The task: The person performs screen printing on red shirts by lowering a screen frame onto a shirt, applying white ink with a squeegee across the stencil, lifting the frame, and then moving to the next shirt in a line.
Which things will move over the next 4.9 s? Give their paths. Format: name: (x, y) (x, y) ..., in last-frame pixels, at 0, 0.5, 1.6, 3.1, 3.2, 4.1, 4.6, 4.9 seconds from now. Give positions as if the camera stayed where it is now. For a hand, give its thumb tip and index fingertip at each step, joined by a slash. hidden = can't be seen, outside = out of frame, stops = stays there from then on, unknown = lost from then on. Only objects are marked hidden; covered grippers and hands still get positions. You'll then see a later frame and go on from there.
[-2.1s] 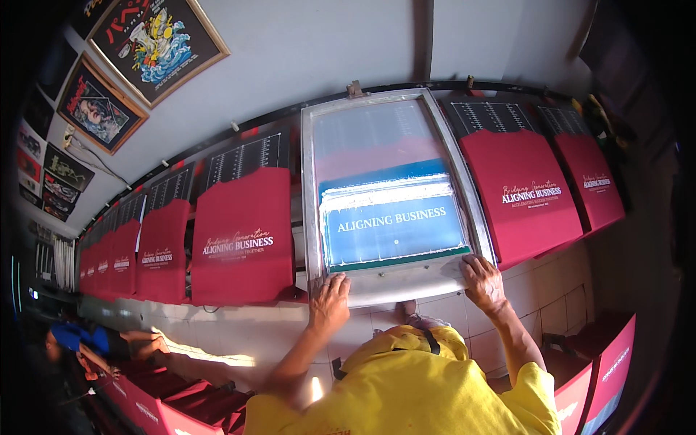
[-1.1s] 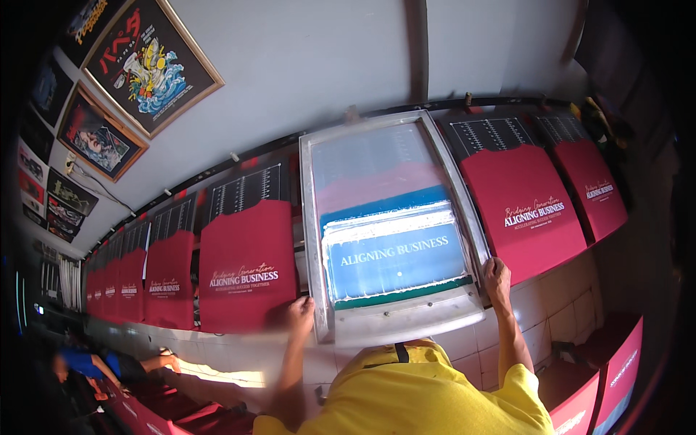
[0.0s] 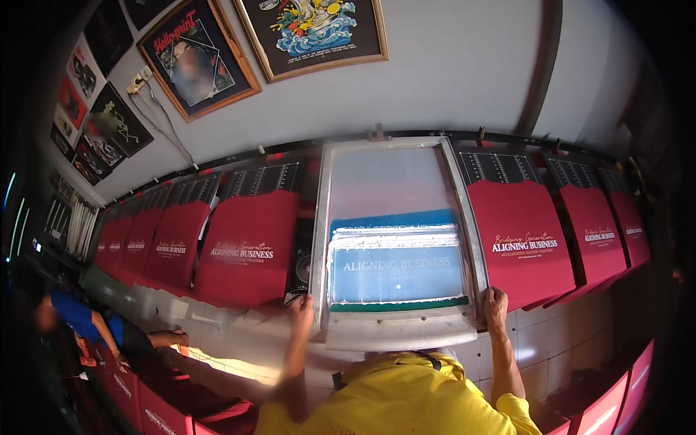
metal squeegee with green blade: (400, 327) (384, 311) (379, 312) (381, 274) (381, 269) (383, 246) (378, 293) (372, 291)
left hand: (309, 294)/(310, 300) (298, 278)/(299, 288) (297, 279)/(294, 293) (377, 326)/(382, 340) (377, 327)/(381, 340) (377, 329)/(379, 341) (373, 333)/(377, 340) (330, 302)/(333, 284)
right hand: (490, 287)/(487, 293) (475, 280)/(472, 283) (467, 281)/(465, 280) (400, 280)/(402, 271) (400, 274)/(401, 265) (408, 249)/(407, 240) (405, 294)/(406, 290) (408, 293)/(406, 285)

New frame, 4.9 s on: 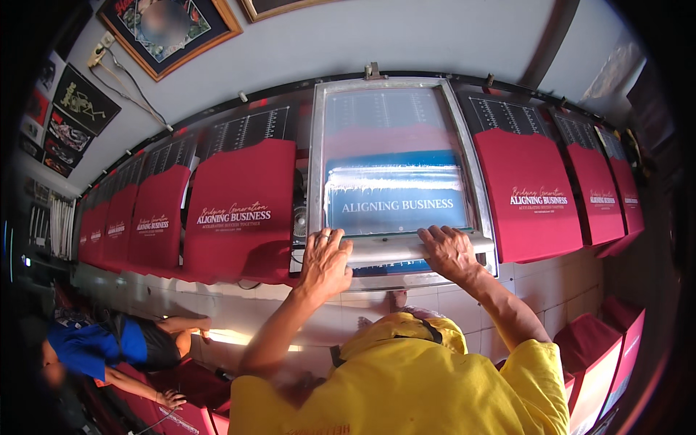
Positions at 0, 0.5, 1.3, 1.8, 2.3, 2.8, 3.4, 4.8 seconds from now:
aluminium screen printing frame: (395, 176) (395, 176) (395, 176) (395, 176) (395, 176) (395, 176) (395, 176) (287, 188)
metal squeegee with green blade: (394, 249) (400, 232) (395, 181) (401, 252) (396, 181) (401, 262) (401, 272) (296, 291)
left hand: (346, 266)/(348, 245) (335, 238)/(337, 232) (331, 190)/(338, 182) (332, 259)/(341, 248) (332, 190)/(340, 182) (335, 270)/(343, 254) (339, 280)/(327, 253) (216, 257)/(221, 261)
right hand: (431, 249)/(429, 240) (469, 233)/(468, 228) (457, 185)/(456, 182) (465, 253)/(463, 243) (459, 186)/(458, 182) (462, 265)/(463, 254) (474, 262)/(482, 243) (402, 252)/(400, 257)

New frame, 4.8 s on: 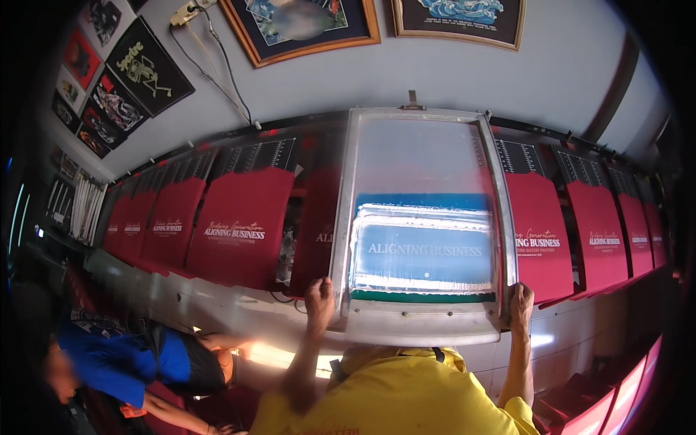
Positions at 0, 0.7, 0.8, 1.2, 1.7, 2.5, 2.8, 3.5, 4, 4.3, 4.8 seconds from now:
aluminium screen printing frame: (422, 215) (374, 209) (374, 209) (375, 211) (376, 214) (373, 218) (373, 212) stops
metal squeegee with green blade: (423, 320) (370, 301) (370, 303) (367, 304) (365, 300) (357, 308) (362, 301) (365, 299) (372, 231) (369, 260) (367, 268)
left hand: (327, 280)/(327, 284) (285, 262)/(288, 268) (284, 262)/(287, 267) (287, 266)/(287, 272) (283, 265)/(278, 274) (273, 266)/(268, 261) (299, 319)/(304, 296) (306, 297)/(313, 284) (312, 227)/(322, 219) (303, 258)/(315, 248) (305, 270)/(315, 259)
right hand: (519, 282)/(513, 287) (471, 275)/(468, 277) (470, 274)/(468, 274) (469, 274)/(467, 276) (460, 273)/(457, 276) (449, 281)/(458, 265) (418, 330)/(418, 305) (430, 312)/(428, 298) (436, 235)/(433, 230) (436, 268)/(432, 257) (431, 278)/(428, 269)

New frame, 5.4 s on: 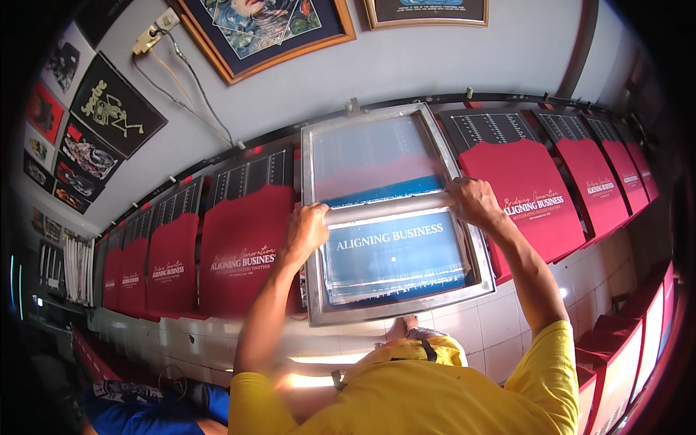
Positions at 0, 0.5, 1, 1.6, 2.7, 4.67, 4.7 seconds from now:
aluminium screen printing frame: (386, 207) (386, 207) (386, 207) (381, 206) (370, 207) (229, 254) (228, 253)
metal squeegee with green blade: (387, 208) (400, 292) (401, 293) (400, 300) (394, 304) (294, 337) (293, 334)
left hand: (321, 220)/(327, 212) (340, 305)/(344, 294) (344, 315)/(334, 293) (307, 282)/(307, 283) (288, 284)/(291, 297) (209, 372)/(220, 375) (209, 372)/(221, 376)
right hand: (457, 198)/(455, 197) (461, 290)/(459, 277) (463, 287)/(468, 268) (487, 245)/(486, 242) (483, 239)/(481, 240) (337, 246)/(332, 240) (335, 244)/(331, 239)

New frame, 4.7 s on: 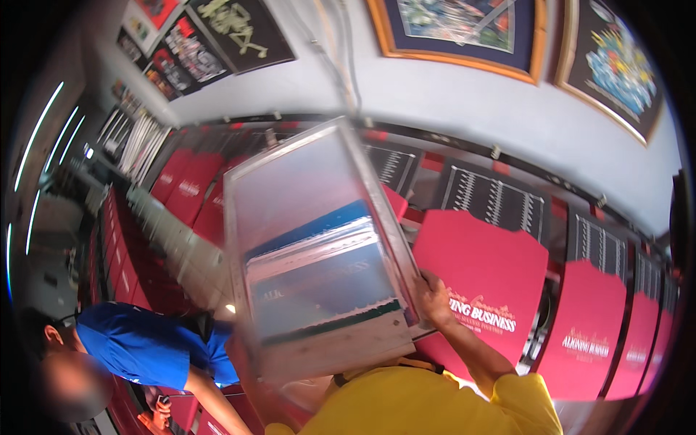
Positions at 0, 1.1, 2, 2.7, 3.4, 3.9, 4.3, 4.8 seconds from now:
aluminium screen printing frame: (313, 241) (301, 213) (300, 224) (309, 232) (325, 237) (333, 233) (337, 224) (338, 224)
metal squeegee with green blade: (335, 340) (334, 321) (330, 326) (323, 327) (303, 317) (307, 309) stops
left hand: (236, 330)/(244, 335) (233, 318)/(243, 335) (241, 319)/(244, 325) (233, 294)/(242, 305) (250, 257)/(253, 266) (259, 248)/(260, 259) (261, 241)/(262, 250) (262, 245)/(262, 249)
right hand: (417, 281)/(416, 273) (404, 245)/(397, 242) (408, 255)/(402, 251) (413, 285)/(418, 273) (406, 328)/(416, 326) (400, 321)/(410, 318) (406, 310)/(416, 308) (405, 312)/(412, 309)

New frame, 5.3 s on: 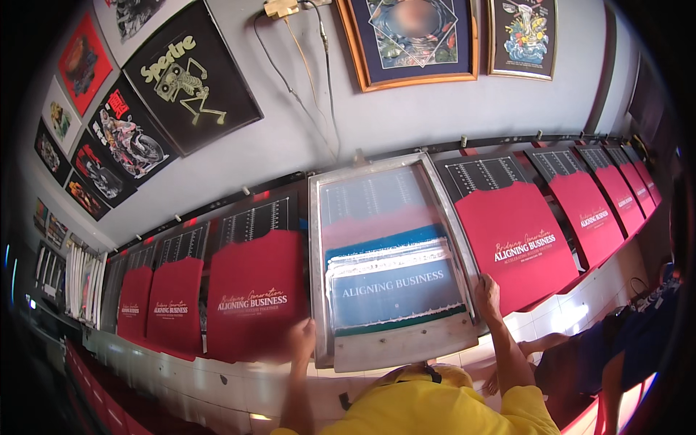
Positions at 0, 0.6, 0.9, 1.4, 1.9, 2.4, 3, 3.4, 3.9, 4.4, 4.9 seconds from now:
metal squeegee with green blade: (403, 339) (404, 340) (404, 341) (399, 342) (393, 314) (398, 333) (389, 281) (398, 333) (389, 270) (398, 327) (398, 341)
left hand: (311, 321)/(309, 321) (312, 333)/(308, 329) (313, 332)/(308, 330) (343, 374)/(341, 354) (335, 329)/(339, 317) (339, 340)/(344, 331) (328, 296)/(335, 284) (336, 348)/(344, 335) (330, 282)/(337, 270) (336, 336)/(343, 327) (353, 366)/(347, 342)
right hand: (482, 279)/(480, 275) (485, 280)/(482, 280) (484, 279)/(481, 278) (464, 346)/(453, 323) (462, 301)/(461, 297) (461, 320)/(456, 312) (453, 269)/(449, 266) (464, 322)/(457, 313) (450, 257)/(447, 255) (465, 315)/(459, 309) (455, 342)/(460, 315)

